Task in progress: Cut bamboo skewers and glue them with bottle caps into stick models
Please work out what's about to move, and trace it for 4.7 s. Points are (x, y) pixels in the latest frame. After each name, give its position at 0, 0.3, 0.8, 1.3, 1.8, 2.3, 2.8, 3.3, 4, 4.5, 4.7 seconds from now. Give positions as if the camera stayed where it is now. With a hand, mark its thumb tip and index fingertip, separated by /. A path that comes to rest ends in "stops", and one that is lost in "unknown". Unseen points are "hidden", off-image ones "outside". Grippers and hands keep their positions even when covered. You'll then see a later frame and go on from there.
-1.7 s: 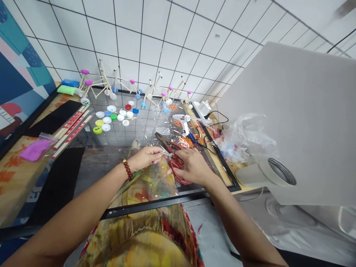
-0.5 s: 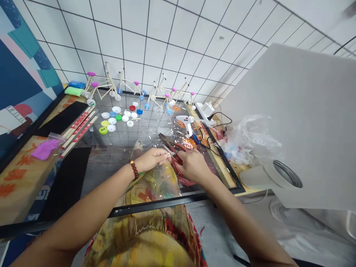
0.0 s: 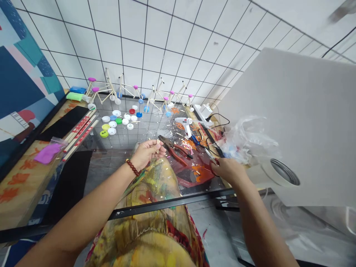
red-handled scissors: (214, 159) (216, 161) (216, 162) (170, 149) (166, 147) (169, 149) (168, 149) (171, 149) (169, 150) (172, 150) (172, 149)
right hand: (212, 162)/(216, 167) (213, 164)/(218, 167) (216, 165)/(221, 170) (167, 150)/(170, 148) (162, 148)/(165, 146) (165, 153)/(172, 147) (166, 152)/(172, 148) (168, 148)/(174, 149) (166, 151)/(171, 148) (168, 146)/(173, 147) (169, 148)/(174, 146)

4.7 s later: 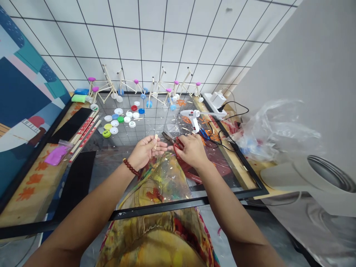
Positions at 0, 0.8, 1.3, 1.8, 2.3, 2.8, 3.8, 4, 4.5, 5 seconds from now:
red-handled scissors: (177, 147) (172, 149) (214, 153) (221, 156) stops
short bamboo stick: (156, 141) (159, 143) (150, 137) (140, 146) (137, 148) stops
short bamboo stick: (156, 142) (159, 143) (149, 138) (140, 147) (138, 150) stops
left hand: (161, 139)/(159, 141) (164, 141)/(162, 142) (152, 135)/(152, 135) (137, 149)/(140, 148) (131, 135)/(131, 137) (163, 151)/(167, 154) (144, 120)/(144, 122) (128, 106)/(128, 108) (126, 108)/(126, 109) (142, 127)/(145, 127)
right hand: (172, 146)/(178, 144) (167, 148)/(171, 145) (209, 155)/(215, 156) (214, 153)/(216, 152) (164, 157)/(166, 162) (157, 169)/(160, 170) (155, 172)/(163, 174) (156, 171)/(163, 174) (157, 169)/(162, 172) (158, 168)/(162, 172)

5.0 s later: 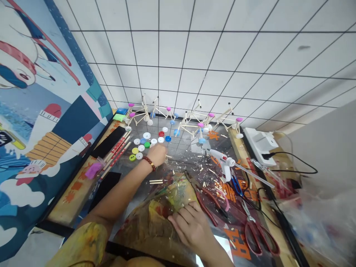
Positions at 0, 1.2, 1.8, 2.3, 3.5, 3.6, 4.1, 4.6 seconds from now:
short bamboo stick: (169, 156) (177, 157) (180, 158) (189, 168) (180, 175) (181, 174) (160, 188) (157, 186)
left hand: (165, 157)/(168, 158) (177, 157)/(174, 159) (178, 158)/(175, 159) (183, 168)/(185, 168) (177, 175)/(176, 175) (172, 170)/(171, 172) (149, 180)/(152, 175) (149, 187)/(151, 179)
right hand: (172, 216)/(176, 223) (176, 213)/(180, 217) (181, 206)/(184, 210) (192, 175)/(188, 162) (188, 176)/(184, 173) (188, 175)/(185, 177) (167, 188)/(165, 189) (163, 187)/(162, 185)

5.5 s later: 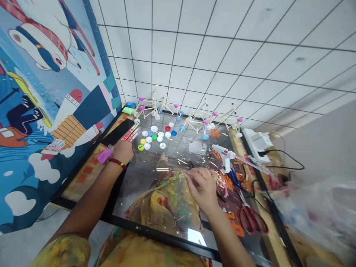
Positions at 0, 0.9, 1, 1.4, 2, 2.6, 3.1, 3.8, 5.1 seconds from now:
pair of long bamboo chopsticks: (130, 136) (189, 168) (193, 174) (195, 179) (191, 170) (201, 180) (205, 180) (201, 174) (243, 249)
red-printed clear chopstick wrapper: (130, 136) (186, 172) (192, 176) (194, 179) (184, 177) (196, 183) (195, 184) (192, 177) (288, 165)
left hand: (130, 149)/(128, 149) (181, 175)/(183, 176) (191, 183)/(189, 186) (189, 186)/(186, 193) (187, 183)/(183, 187) (192, 189)/(188, 192) (187, 185)/(186, 191) (184, 180)/(183, 185) (279, 179)/(279, 175)
right hand: (188, 175)/(186, 175) (191, 177)/(186, 168) (198, 174)/(188, 171) (205, 172)/(198, 174) (186, 175)/(182, 179) (217, 171)/(210, 169) (235, 173)/(230, 176) (267, 196)/(264, 196) (246, 220)/(224, 210)

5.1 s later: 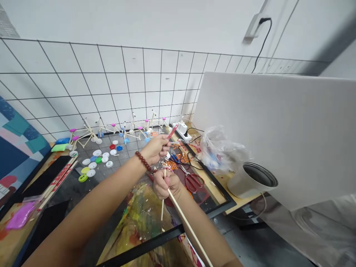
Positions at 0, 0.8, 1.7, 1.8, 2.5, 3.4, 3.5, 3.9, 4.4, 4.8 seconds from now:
pair of long bamboo chopsticks: (174, 204) (141, 200) (96, 204) (108, 202) (123, 202) (122, 210) (123, 208) (137, 207) (132, 203) (134, 206)
left hand: (174, 143)/(172, 141) (152, 185)/(152, 184) (109, 188)/(112, 189) (117, 185)/(118, 189) (132, 185)/(136, 191) (134, 189)/(141, 193) (131, 188)/(138, 190) (110, 187)/(112, 184) (113, 190)/(116, 190) (116, 184)/(117, 181)
right hand: (165, 180)/(159, 186) (146, 169)/(147, 172) (131, 187)/(128, 182) (131, 183)/(129, 180) (128, 183)/(130, 182) (128, 181)/(132, 187) (130, 180)/(134, 186) (135, 173)/(139, 180) (132, 177)/(139, 183) (131, 177)/(137, 180)

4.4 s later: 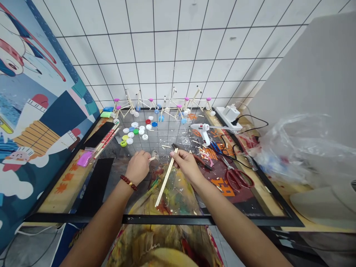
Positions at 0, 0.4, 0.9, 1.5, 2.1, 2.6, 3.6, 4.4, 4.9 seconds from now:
short bamboo stick: (151, 158) (152, 152) (151, 152) (162, 161) (164, 161) (165, 161) (165, 162) (145, 109) (148, 104)
pair of long bamboo chopsticks: (167, 177) (168, 180) (168, 182) (167, 183) (167, 184) (166, 184) (169, 183) (169, 183) (171, 171)
left hand: (148, 159)/(150, 160) (152, 154)/(152, 153) (157, 155)/(153, 155) (164, 162)/(167, 166) (163, 163)/(167, 164) (164, 164)/(166, 166) (167, 164)/(168, 166) (151, 113)/(147, 114) (149, 104)/(149, 105)
right hand: (170, 152)/(175, 160) (169, 152)/(172, 157) (168, 153)/(172, 160) (166, 156)/(171, 160) (166, 156)/(171, 162) (164, 160)/(168, 162) (166, 158)/(168, 161) (165, 156)/(166, 162) (165, 157)/(166, 163)

